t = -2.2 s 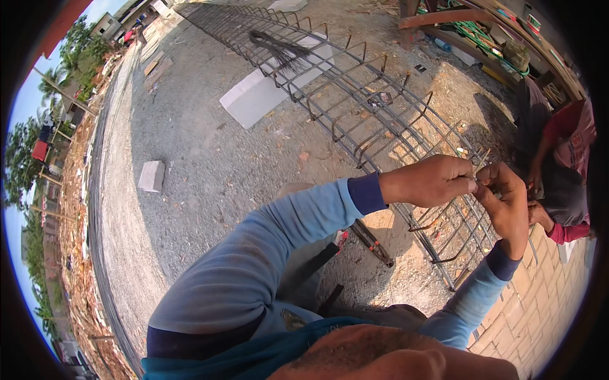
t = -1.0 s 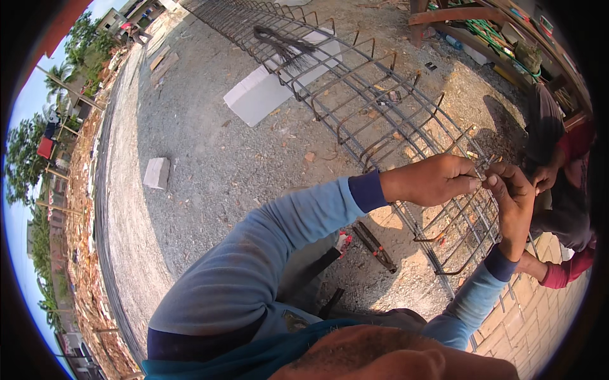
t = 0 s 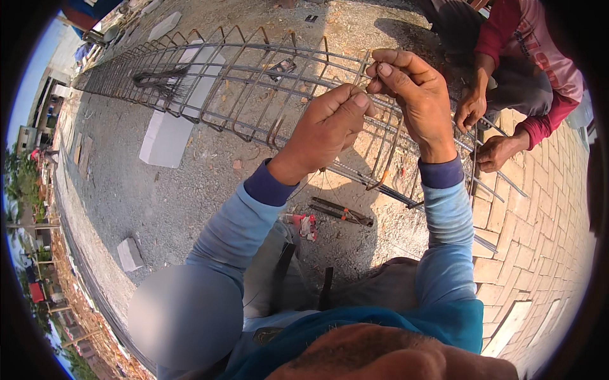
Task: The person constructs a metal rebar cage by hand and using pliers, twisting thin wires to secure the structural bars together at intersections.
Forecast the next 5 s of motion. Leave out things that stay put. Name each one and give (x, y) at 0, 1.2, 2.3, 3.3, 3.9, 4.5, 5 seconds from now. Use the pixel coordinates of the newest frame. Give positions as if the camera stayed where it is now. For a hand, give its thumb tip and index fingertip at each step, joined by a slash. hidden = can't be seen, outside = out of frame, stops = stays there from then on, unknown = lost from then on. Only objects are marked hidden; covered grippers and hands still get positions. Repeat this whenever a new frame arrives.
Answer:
thin tie wire piece: (364, 80) (358, 82) (351, 87) (331, 82) (300, 101) (272, 98) (284, 63)
left hand: (364, 97)/(371, 116) (346, 92)/(362, 96) (348, 89)/(366, 98) (319, 69)/(333, 71) (271, 52)/(290, 53) (206, 49)/(226, 44) (209, 54)/(221, 50)
right hand: (383, 68)/(373, 58) (368, 77)/(362, 67) (360, 87)/(353, 78) (334, 87)/(310, 88) (316, 104)/(308, 124) (323, 132)/(318, 138) (378, 69)/(362, 71)

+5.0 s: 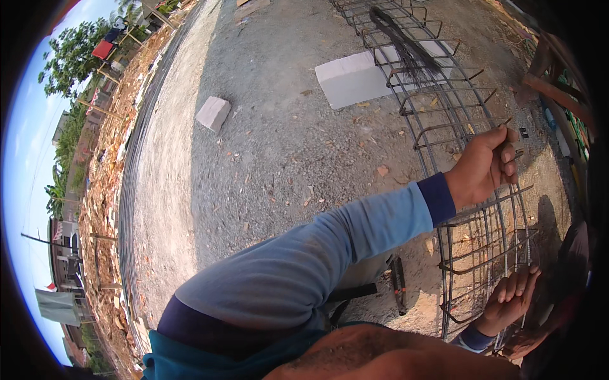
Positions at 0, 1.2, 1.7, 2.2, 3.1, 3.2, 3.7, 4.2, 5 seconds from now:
thin tie wire piece: (521, 209) (510, 328) (488, 278) (501, 297) outside outside (437, 359) (437, 358) (444, 369)
left hand: (500, 126)/(511, 141) (562, 262)/(559, 275) (552, 226)/(547, 236) (547, 278)/(539, 288) (452, 377)/(458, 370) (445, 369)/(453, 362) (454, 347)/(469, 348) (446, 346)/(458, 346) (445, 369)/(456, 366)
right hand: (535, 276)/(531, 267) (471, 368)/(457, 370) (442, 301)/(430, 315) (477, 310)/(466, 300) outside outside (430, 365)/(436, 363) (437, 360)/(437, 361) (442, 373)/(441, 374)

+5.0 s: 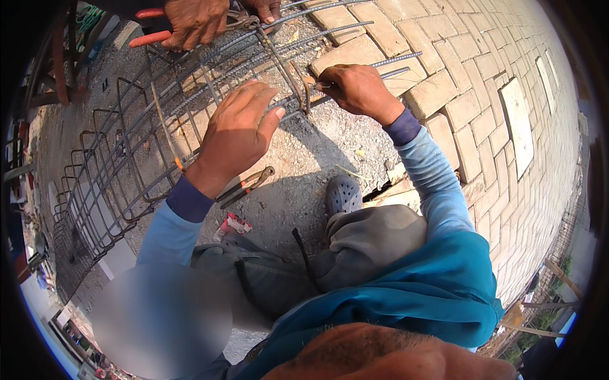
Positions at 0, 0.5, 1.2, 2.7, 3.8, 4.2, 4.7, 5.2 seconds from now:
thin tie wire piece: (315, 85) (334, 52) (313, 48) (312, 79) (307, 77) (314, 78) (303, 77) (296, 78)
left hand: (276, 112)/(273, 89) (299, 93)/(285, 92) (294, 92)/(276, 94) (306, 105)/(297, 113) (310, 101)/(297, 94) (307, 93)/(299, 88) (296, 72)/(290, 90) (286, 69)/(280, 80)
right hand: (321, 86)/(329, 84) (344, 68)/(342, 53) (341, 44)/(325, 42) (330, 58)/(332, 54) (315, 74)/(312, 72) (325, 67)/(324, 64) (313, 80)/(317, 74) (300, 82)/(314, 77)

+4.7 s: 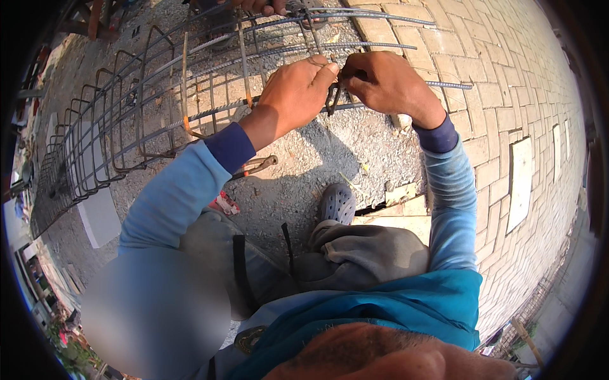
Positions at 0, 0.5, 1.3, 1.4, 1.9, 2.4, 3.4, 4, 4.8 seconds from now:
thin tie wire piece: (339, 76) (332, 75) (337, 85) (337, 84) (332, 80) (333, 86) (339, 90) (339, 89) (344, 104)
left hand: (335, 69)/(322, 84) (326, 63)/(315, 72) (337, 76)/(322, 92) (338, 74)/(325, 88) (329, 73)/(317, 80) (321, 92)/(328, 76) (339, 78)/(319, 94) (345, 74)/(321, 98) (342, 79)/(331, 100)
right hand: (348, 81)/(353, 77) (334, 80)/(349, 79) (330, 94)/(348, 91) (331, 93)/(347, 91) (330, 83)/(344, 87) (333, 86)/(347, 92) (334, 91)/(350, 98) (337, 94)/(345, 93) (347, 118)/(350, 120)

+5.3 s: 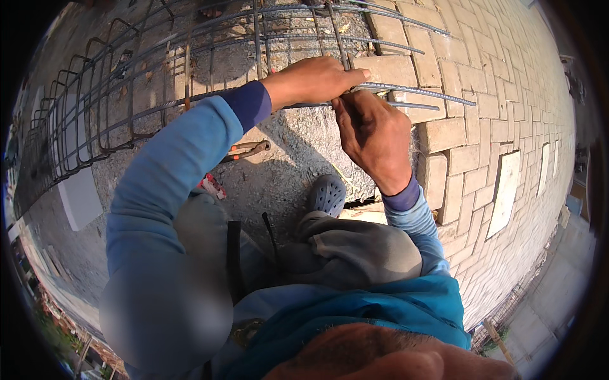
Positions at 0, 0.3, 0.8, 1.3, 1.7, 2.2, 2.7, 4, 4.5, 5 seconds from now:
black pincer pliers with orange bands: (245, 151) (245, 151) (245, 151) (241, 151) (259, 155) (332, 105) (332, 115) (332, 138) (337, 121) (310, 118)
thin tie wire piece: (347, 92) (361, 89) (357, 106) (352, 90) (352, 90) (352, 90) (352, 90) (359, 90) (361, 88) (355, 87)
left hand: (366, 87)/(330, 93) (360, 73)/(329, 92) (360, 75)/(330, 90) (239, 166)/(239, 148) (249, 171)/(247, 152) (352, 149)/(348, 124) (336, 94)/(359, 124) (394, 104)/(404, 128) (396, 92)/(407, 119) (388, 80)/(406, 110)
right hand: (341, 106)/(351, 108) (372, 93)/(380, 104) (361, 125)/(363, 133) (430, 125)/(430, 112) (411, 131)/(406, 118) (377, 157)/(399, 106) (402, 164)/(402, 131) (403, 168)/(410, 166) (427, 172)/(434, 128) (423, 168)/(417, 118)

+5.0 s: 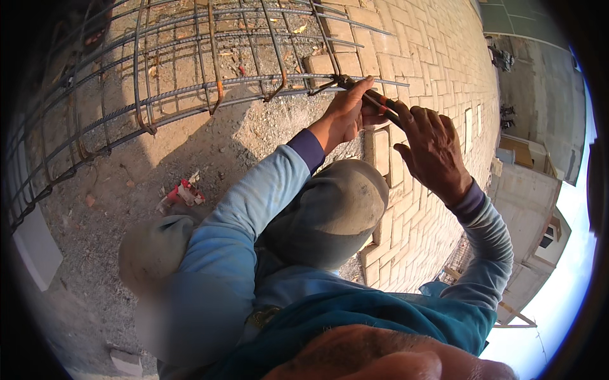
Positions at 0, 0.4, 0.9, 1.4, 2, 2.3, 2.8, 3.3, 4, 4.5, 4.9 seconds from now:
black pincer pliers with orange bands: (375, 103) (379, 67) (374, 58) (367, 114) (370, 117) (379, 109) (382, 60) (380, 98) (347, 125) (342, 126) (335, 130)
thin tie wire piece: (338, 81) (339, 79) (337, 76) (339, 83) (335, 77) (339, 77) (342, 77) (340, 83) (318, 88) (315, 91) (312, 92)
left hand: (369, 76)/(382, 97) (361, 58)/(385, 72) (373, 66)/(375, 82) (380, 94)/(380, 105) (366, 82)/(370, 88) (370, 76)/(373, 81) (363, 64)/(378, 76) (370, 74)/(373, 87) (350, 95)/(352, 112) (347, 99)/(347, 115) (344, 101)/(342, 114)
right hand: (406, 133)/(403, 103) (417, 68)/(396, 45) (408, 46)/(401, 43) (369, 136)/(375, 145) (368, 126)/(368, 138) (394, 136)/(400, 118) (421, 48)/(408, 38) (404, 118)/(415, 116) (352, 157)/(358, 146) (344, 157)/(351, 148) (336, 158)/(342, 149)

